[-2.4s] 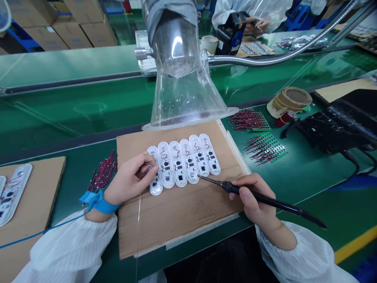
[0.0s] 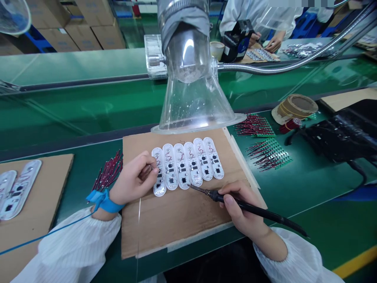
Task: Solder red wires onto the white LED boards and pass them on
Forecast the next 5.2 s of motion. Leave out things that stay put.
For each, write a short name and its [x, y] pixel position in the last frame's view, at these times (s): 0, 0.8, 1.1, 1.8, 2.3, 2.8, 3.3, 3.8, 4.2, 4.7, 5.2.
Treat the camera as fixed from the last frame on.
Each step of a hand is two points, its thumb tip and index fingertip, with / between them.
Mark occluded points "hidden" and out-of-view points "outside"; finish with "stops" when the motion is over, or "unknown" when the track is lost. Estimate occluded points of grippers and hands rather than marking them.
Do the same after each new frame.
black soldering iron: [244, 205] [244, 206] [244, 204] [248, 202] [249, 202] [251, 199] [249, 199] [242, 206] [241, 209] stops
right hand: [221, 193]/[220, 194] [222, 193]/[219, 194] [221, 192]/[219, 194] [229, 191]/[224, 191] [232, 190]/[227, 190] [240, 187]/[234, 185] [235, 193]/[233, 184] [220, 197]/[220, 194] [219, 198]/[219, 198] stops

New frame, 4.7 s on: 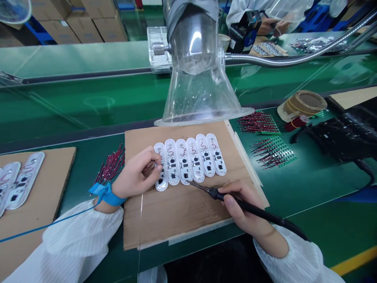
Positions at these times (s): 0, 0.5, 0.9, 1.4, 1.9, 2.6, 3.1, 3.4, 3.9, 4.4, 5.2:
black soldering iron: [244, 205] [243, 205] [241, 203] [241, 202] [243, 197] [240, 197] [242, 206] [241, 207] [242, 203] [241, 201] [242, 196]
left hand: [159, 164]/[159, 169] [161, 165]/[161, 169] [162, 164]/[161, 169] [162, 165]/[162, 169] [160, 164]/[159, 169] [155, 163]/[153, 168] [163, 164]/[154, 177] [166, 165]/[154, 177] [153, 163]/[145, 169] [156, 153]/[153, 158] [149, 149]/[133, 164]
right hand: [221, 193]/[220, 194] [221, 194]/[219, 193] [219, 192]/[219, 193] [219, 192]/[218, 191] [227, 191]/[224, 183] [219, 190]/[222, 182] [219, 197]/[218, 194] [218, 198]/[217, 196] [220, 194]/[218, 191] [221, 192]/[218, 189] [228, 187]/[223, 184]

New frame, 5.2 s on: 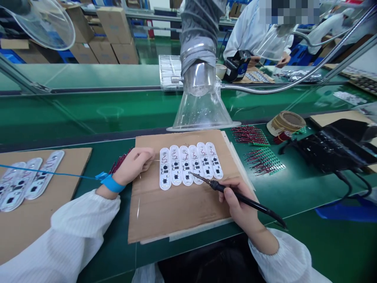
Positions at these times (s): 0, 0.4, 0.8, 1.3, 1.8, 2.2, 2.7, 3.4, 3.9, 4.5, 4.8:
black soldering iron: [236, 194] [255, 186] [326, 142] [242, 182] [224, 175] [226, 183] [226, 192] [227, 194] [225, 193] [223, 195] [222, 195]
left hand: [157, 152]/[142, 164] [161, 147]/[152, 158] [161, 152]/[155, 157] [167, 161]/[161, 162] [156, 154]/[152, 155] [156, 162]/[152, 163] [160, 165]/[156, 167] [161, 167]/[158, 169] stops
right hand: [224, 186]/[220, 185] [243, 173]/[239, 172] [329, 124]/[316, 130] [223, 174]/[228, 168] [209, 169]/[209, 169] [208, 177]/[209, 177] [205, 187]/[207, 188] [208, 188]/[208, 188] [206, 187]/[206, 187] [203, 187]/[203, 188] [201, 189]/[202, 189]

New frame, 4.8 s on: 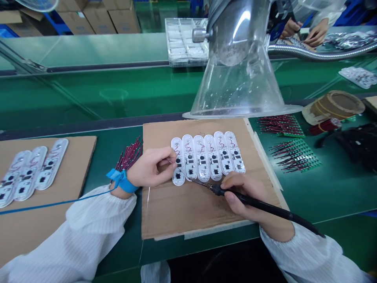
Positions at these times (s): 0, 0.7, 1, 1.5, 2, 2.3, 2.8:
black soldering iron: [251, 201] [250, 204] [247, 205] [244, 205] [241, 203] stops
left hand: [173, 163]/[172, 167] [168, 165]/[158, 171] [167, 165]/[157, 171] [168, 167]/[157, 169] [170, 169]/[158, 170] [169, 170]/[159, 171] [168, 172]/[158, 171]
right hand: [223, 190]/[224, 192] [224, 192]/[224, 192] [218, 193]/[219, 193] [216, 194]/[216, 192] [214, 196]/[214, 192] [215, 197]/[213, 191] [215, 204]/[210, 191]

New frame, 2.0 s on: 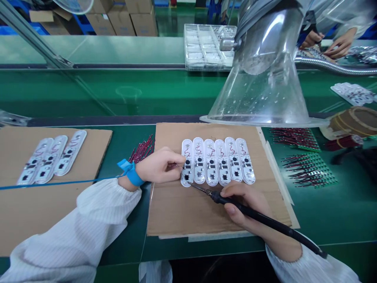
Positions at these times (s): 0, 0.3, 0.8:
right hand: [222, 202]/[222, 198] [223, 203]/[221, 197] [223, 210]/[218, 197]

